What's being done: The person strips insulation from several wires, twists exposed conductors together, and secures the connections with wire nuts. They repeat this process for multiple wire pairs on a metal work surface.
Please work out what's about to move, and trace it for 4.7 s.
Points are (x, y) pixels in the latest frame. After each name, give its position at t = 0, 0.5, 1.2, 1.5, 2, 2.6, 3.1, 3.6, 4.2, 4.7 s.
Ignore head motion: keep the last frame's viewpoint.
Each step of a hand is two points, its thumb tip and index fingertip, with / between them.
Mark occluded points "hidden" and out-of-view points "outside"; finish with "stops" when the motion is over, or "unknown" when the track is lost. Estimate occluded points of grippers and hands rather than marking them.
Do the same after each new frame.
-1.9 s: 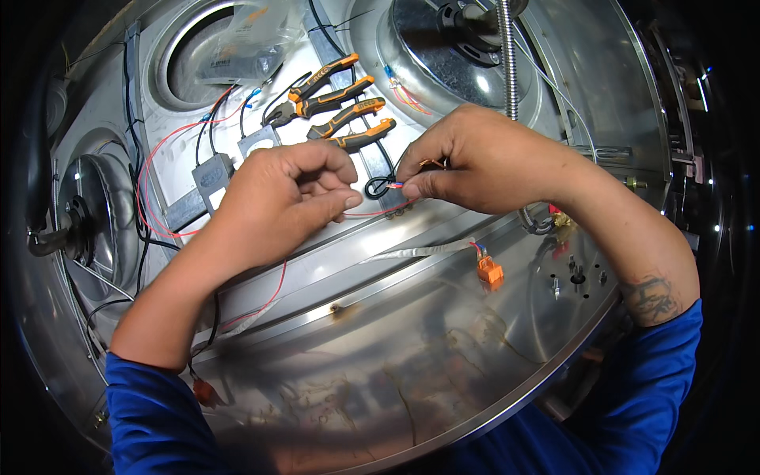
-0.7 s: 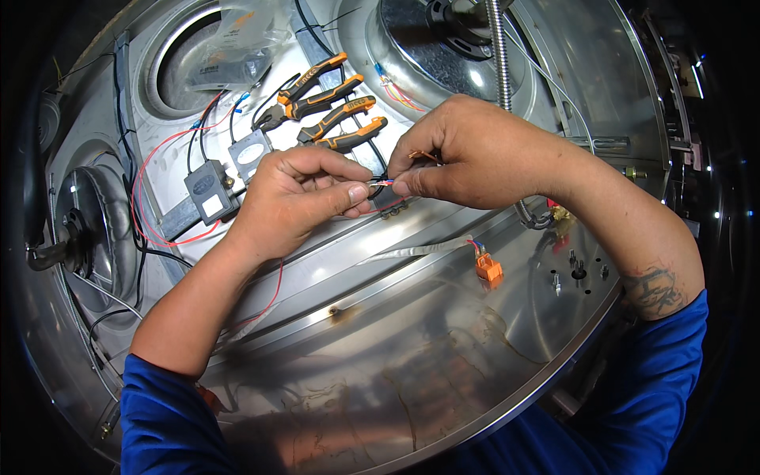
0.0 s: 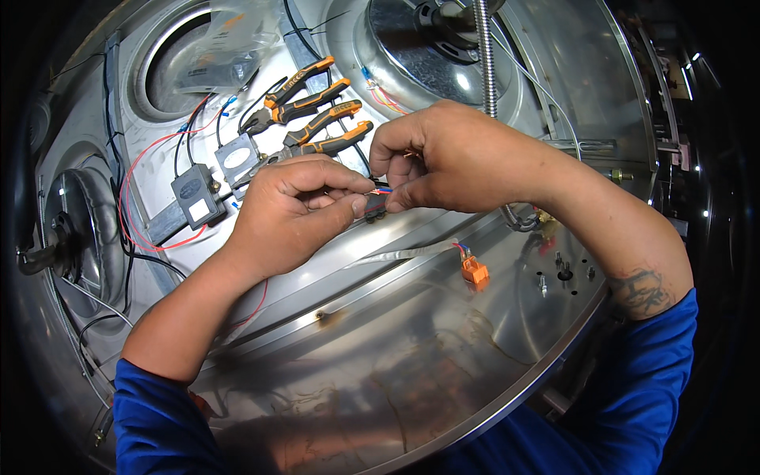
bundle of red, blue and brown wires: (382, 191) (376, 190) (392, 193) (392, 190) hidden hidden (378, 167) (383, 194) (382, 188) (387, 199)
small metal spade terminal: hidden hidden (378, 200) (377, 196) hidden hidden (368, 170) (378, 195) (377, 194) hidden
left hand: (352, 207)/(359, 192) (360, 201)/(357, 158) (365, 207)/(365, 175) (369, 204)/(357, 171) (359, 214)/(352, 178) (353, 181)/(341, 167) (366, 182)/(356, 132) (372, 207)/(369, 158) (367, 203)/(359, 162) (377, 210)/(371, 168)
right hand: (400, 206)/(391, 184) (391, 202)/(393, 186) (409, 197)/(406, 195) (405, 196)/(397, 192) (390, 216)/(371, 210) (377, 185)/(372, 170) (401, 169)/(392, 161) (405, 184)/(388, 178) (409, 188)/(402, 185) (421, 193)/(407, 191)

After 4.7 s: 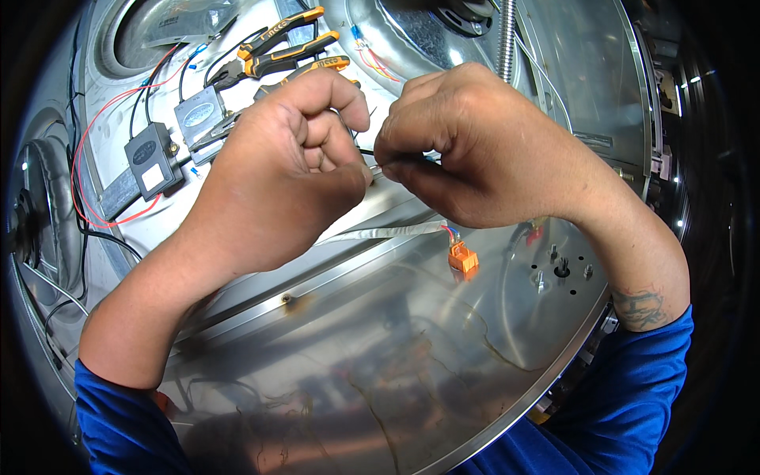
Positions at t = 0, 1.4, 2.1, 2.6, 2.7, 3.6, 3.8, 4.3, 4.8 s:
bundle of red, blue and brown wires: (378, 170) (369, 160) (369, 154) (369, 154) (370, 158) (371, 138) (377, 133) (383, 168) (372, 176)
small metal spade terminal: hidden (357, 160) (356, 152) (354, 146) (353, 144) (350, 134) (353, 115) (371, 126) (388, 146)
left hand: (364, 183)/(361, 130) (343, 171)/(342, 176) (339, 168)/(335, 168) (339, 164)/(335, 169) (347, 169)/(344, 175) (332, 138)/(345, 146) (336, 125)/(355, 118) (369, 136)/(380, 149) (366, 155)/(388, 164)
right hand: (418, 166)/(402, 163) (380, 166)/(383, 165) (386, 161)/(385, 159) (398, 158)/(392, 156) (404, 162)/(399, 158) (388, 152)/(390, 146) (387, 148)/(388, 135) (392, 140)/(373, 123) (392, 138)/(399, 131)

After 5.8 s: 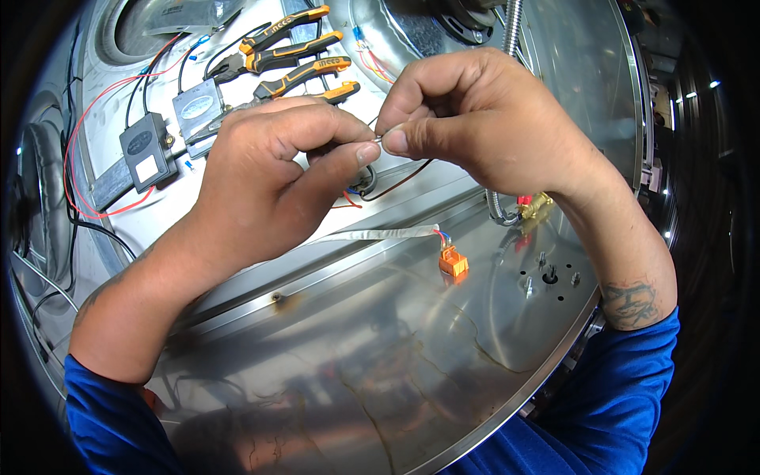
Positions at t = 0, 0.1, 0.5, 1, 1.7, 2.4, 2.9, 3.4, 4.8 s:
long-nose pliers with orange and grey handles: (273, 95) (273, 95) (273, 95) (273, 95) (336, 32) (475, 146) (484, 140) (471, 144) (471, 150)
bundle of red, blue and brown wires: (359, 178) (352, 184) (345, 192) (338, 223) (344, 157) (344, 162) (343, 164) (344, 166) (341, 176)
small metal spade terminal: (379, 140) (376, 144) (372, 153) hidden hidden (349, 103) (336, 104) (349, 109) (353, 112)
left hand: (358, 156)/(361, 148) (358, 159)/(360, 157) (361, 164)/(363, 170) (344, 198)/(348, 198) (334, 123)/(353, 116) (327, 124)/(347, 129) (322, 128)/(340, 133) (331, 129)/(344, 142) (339, 136)/(353, 141)
right hand: (390, 140)/(387, 140) (391, 145)/(387, 142) (390, 152)/(385, 155) (377, 176)/(370, 168) (378, 68)/(378, 51) (539, 203)/(512, 166) (538, 190)/(526, 154) (527, 197)/(514, 162) (514, 185)/(504, 151)

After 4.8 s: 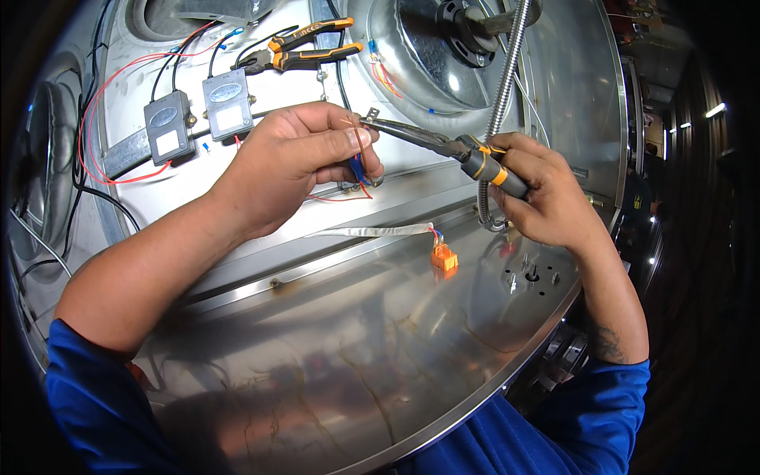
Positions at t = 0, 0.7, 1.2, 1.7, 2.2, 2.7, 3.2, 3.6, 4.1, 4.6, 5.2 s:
long-nose pliers with orange and grey handles: (469, 156) (466, 161) (456, 170) (439, 156) (431, 154) (424, 152) (426, 152) (424, 156) (424, 156) (426, 151) (425, 150)
bundle of red, blue and brown wires: (357, 167) (355, 169) (349, 175) (375, 179) (376, 179) (371, 180) (372, 177) (371, 182) (372, 185) (371, 173) (371, 169)
small metal spade terminal: (370, 115) (364, 118) (355, 126) (393, 137) (396, 139) (390, 137) hidden hidden hidden (391, 134) (391, 132)
left hand: (360, 133)/(370, 139) (359, 135)/(363, 145) (355, 140)/(361, 150) (390, 145)/(390, 159) (392, 144)/(395, 160) (387, 144)/(391, 156) (389, 141)/(390, 156) (388, 145)/(388, 159) (389, 151)/(387, 165) (377, 144)/(384, 150) (376, 140)/(384, 145)
right hand: (502, 192)/(496, 162) (494, 197)/(492, 172) (473, 209)/(482, 187) (455, 212)/(462, 202) (445, 211)/(458, 203) (447, 209)/(460, 201) (453, 210)/(448, 192) (455, 215)/(443, 194) (464, 210)/(453, 187) (453, 211)/(442, 193) (453, 211)/(453, 197)

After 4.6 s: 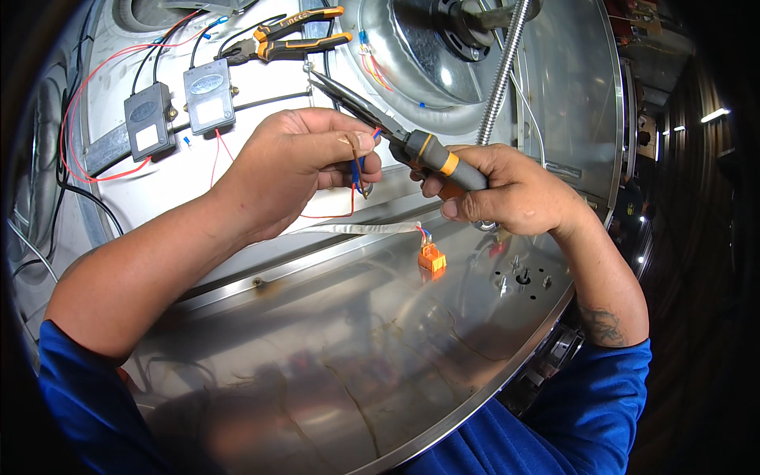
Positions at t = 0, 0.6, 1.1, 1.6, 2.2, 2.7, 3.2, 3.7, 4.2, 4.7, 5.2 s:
long-nose pliers with orange and grey handles: (416, 147) (415, 146) (415, 149) (414, 144) (414, 141) (411, 141) (409, 143) (397, 120) (356, 123) (349, 118) (349, 118)
bundle of red, blue and brown wires: (356, 170) (357, 165) (357, 166) (355, 168) (356, 164) (355, 161) (353, 163) (326, 163) (330, 156) (344, 136) (333, 143)
small metal spade terminal: (379, 128) (379, 127) (380, 125) (378, 125) (378, 121) (376, 119) (358, 116) (342, 114) (338, 101) (340, 83) hidden
left hand: (364, 139)/(371, 145) (363, 134)/(371, 140) (365, 134)/(374, 140) (362, 140)/(373, 138) (363, 133)/(374, 131) (362, 129)/(370, 128) (361, 134)/(368, 135) (332, 134)/(338, 129) (326, 132)/(333, 119) (335, 133)/(334, 85) (311, 161)/(339, 107)
right hand: (443, 211)/(432, 190) (443, 210)/(443, 195) (449, 216)/(432, 199) (446, 205)/(433, 180) (439, 201)/(444, 182) (438, 205)/(438, 187) (440, 204)/(443, 183) (404, 145)/(403, 159) (362, 165)/(380, 160) (339, 189)/(350, 179) (333, 172)/(350, 187)

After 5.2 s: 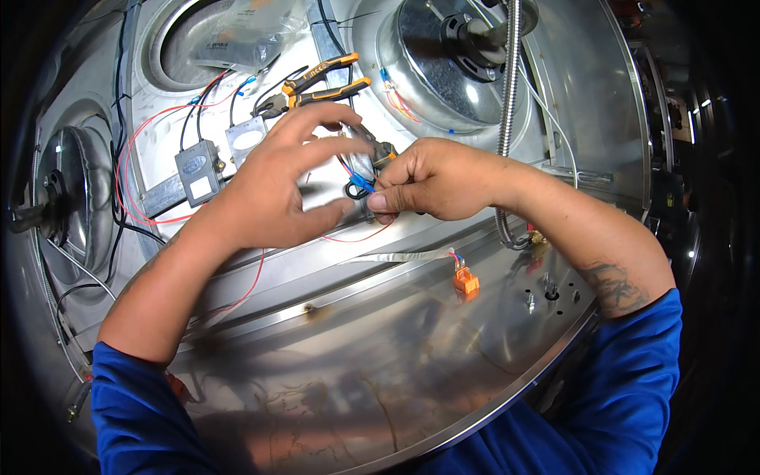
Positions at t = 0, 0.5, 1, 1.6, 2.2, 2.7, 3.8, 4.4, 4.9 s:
bundle of red, blue and brown wires: (363, 185) (344, 197) (341, 204) (346, 188) (377, 137) (369, 166) (371, 180) (368, 161) (382, 156)
thin red wire: (256, 280) (256, 280) (256, 280) (256, 280) (270, 275) (283, 248) (384, 255) (326, 231) (324, 227)
left hand: (345, 204)/(362, 156) (345, 217)/(337, 205) (316, 217)/(310, 212) (317, 196)/(309, 184) (247, 273)/(262, 266) (259, 215)/(266, 203) (299, 184)/(316, 134) (339, 155)/(341, 116) (341, 156)/(340, 146)
right hand: (365, 211)/(383, 222) (367, 208)/(379, 218) (373, 211)/(384, 220) (375, 199)/(389, 212) (382, 104)/(372, 96) (368, 136)/(367, 128) (322, 153)/(311, 132) (376, 156)/(373, 151) (372, 144)/(373, 144)

